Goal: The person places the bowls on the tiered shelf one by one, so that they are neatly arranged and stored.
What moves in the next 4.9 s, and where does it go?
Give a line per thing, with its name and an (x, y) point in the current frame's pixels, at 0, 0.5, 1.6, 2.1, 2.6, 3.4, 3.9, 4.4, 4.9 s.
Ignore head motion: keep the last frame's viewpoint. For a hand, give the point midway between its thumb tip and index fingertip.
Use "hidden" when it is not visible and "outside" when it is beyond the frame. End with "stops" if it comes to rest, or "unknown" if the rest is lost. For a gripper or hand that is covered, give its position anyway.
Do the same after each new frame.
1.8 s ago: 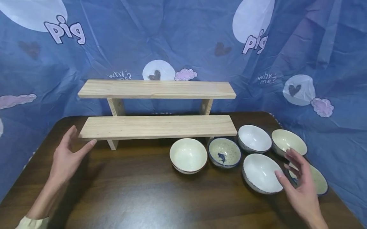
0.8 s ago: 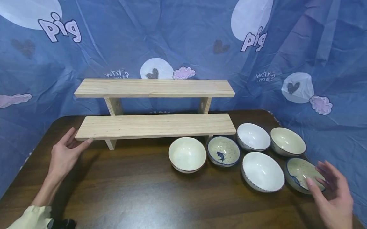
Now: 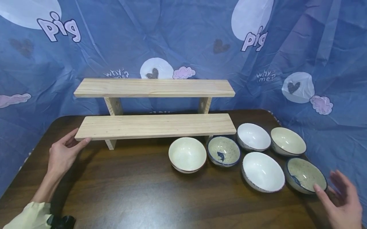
speckled green bowl with blue rim and fish: (306, 176) (306, 176) (305, 176) (305, 176) (314, 175) (314, 167) (299, 156) (279, 149) (265, 143)
right hand: (318, 174) (313, 176) (305, 175) (305, 175) (314, 176) (314, 171) (300, 160) (280, 153) (266, 146)

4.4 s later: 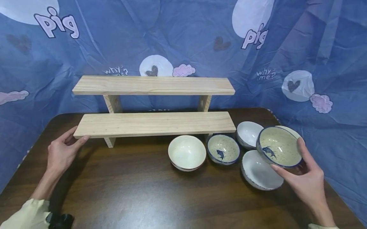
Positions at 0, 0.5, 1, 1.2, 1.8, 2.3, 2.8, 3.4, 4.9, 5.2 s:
speckled green bowl with blue rim and fish: (279, 148) (265, 142) (242, 131) (235, 129) (221, 122) (209, 116) (198, 110) (187, 101) (163, 84) (158, 80)
right hand: (280, 151) (266, 144) (244, 133) (237, 130) (224, 123) (213, 117) (202, 111) (192, 102) (168, 85) (164, 82)

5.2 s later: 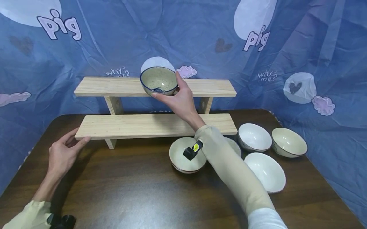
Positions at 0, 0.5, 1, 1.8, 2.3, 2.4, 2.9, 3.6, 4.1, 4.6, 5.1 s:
speckled green bowl with blue rim and fish: (159, 82) (157, 79) (154, 76) (150, 75) stops
right hand: (165, 83) (162, 80) (159, 78) (156, 76) (156, 77) (157, 77) (167, 83) (188, 102) (210, 114) (228, 123) (244, 135)

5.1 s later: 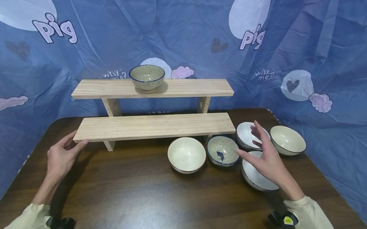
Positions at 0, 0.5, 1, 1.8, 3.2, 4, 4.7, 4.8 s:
large white patterned bowl: (261, 172) (261, 172) (261, 172) (261, 172) (262, 172) (261, 171) (265, 164) (264, 162)
right hand: (241, 134) (255, 143) (268, 149) (273, 158) (264, 173) (264, 173) (268, 166) (267, 164)

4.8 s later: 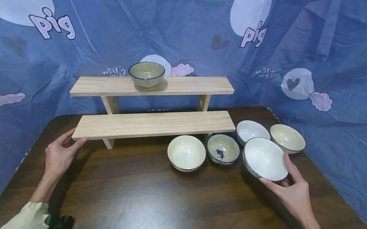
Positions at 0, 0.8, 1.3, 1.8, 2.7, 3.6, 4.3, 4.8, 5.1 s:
large white patterned bowl: (265, 160) (252, 142) (237, 129) (226, 120) (211, 104) (199, 93) (193, 86) (189, 82) (188, 78)
right hand: (267, 162) (255, 146) (241, 132) (230, 123) (216, 107) (204, 95) (198, 88) (195, 83) (193, 80)

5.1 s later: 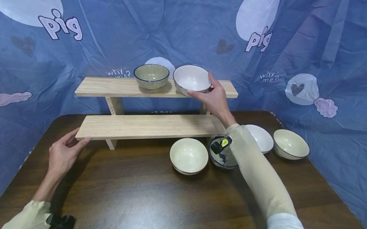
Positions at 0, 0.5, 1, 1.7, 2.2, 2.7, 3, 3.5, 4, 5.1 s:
right hand: (197, 83) (195, 79) (194, 77) (198, 78) (209, 91) (217, 108) (221, 114) (229, 128) (234, 141) (228, 152)

